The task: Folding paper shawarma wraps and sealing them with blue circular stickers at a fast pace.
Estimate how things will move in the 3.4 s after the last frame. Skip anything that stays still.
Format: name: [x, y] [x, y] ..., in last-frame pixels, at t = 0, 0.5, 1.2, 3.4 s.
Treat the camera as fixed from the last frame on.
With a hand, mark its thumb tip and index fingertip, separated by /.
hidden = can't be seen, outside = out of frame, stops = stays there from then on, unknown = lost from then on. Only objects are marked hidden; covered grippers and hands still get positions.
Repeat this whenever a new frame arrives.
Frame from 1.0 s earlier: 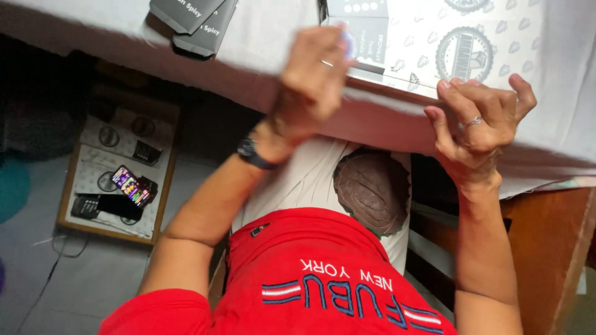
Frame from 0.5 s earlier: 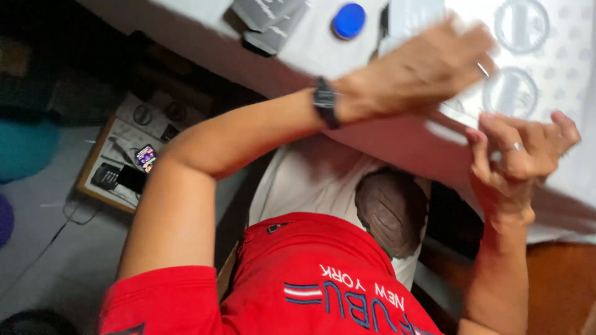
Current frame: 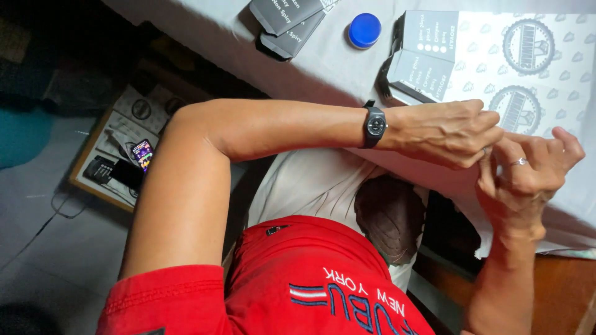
white and grey printed paper shawarma wrap: [503, 79] [502, 80] [507, 83] [524, 87]
left hand: [488, 140]/[462, 140] [481, 133]/[461, 138] [461, 108]/[442, 118] [461, 144]/[466, 95]
right hand: [500, 146]/[496, 147] [493, 126]/[501, 128] [497, 120]/[494, 133] unknown

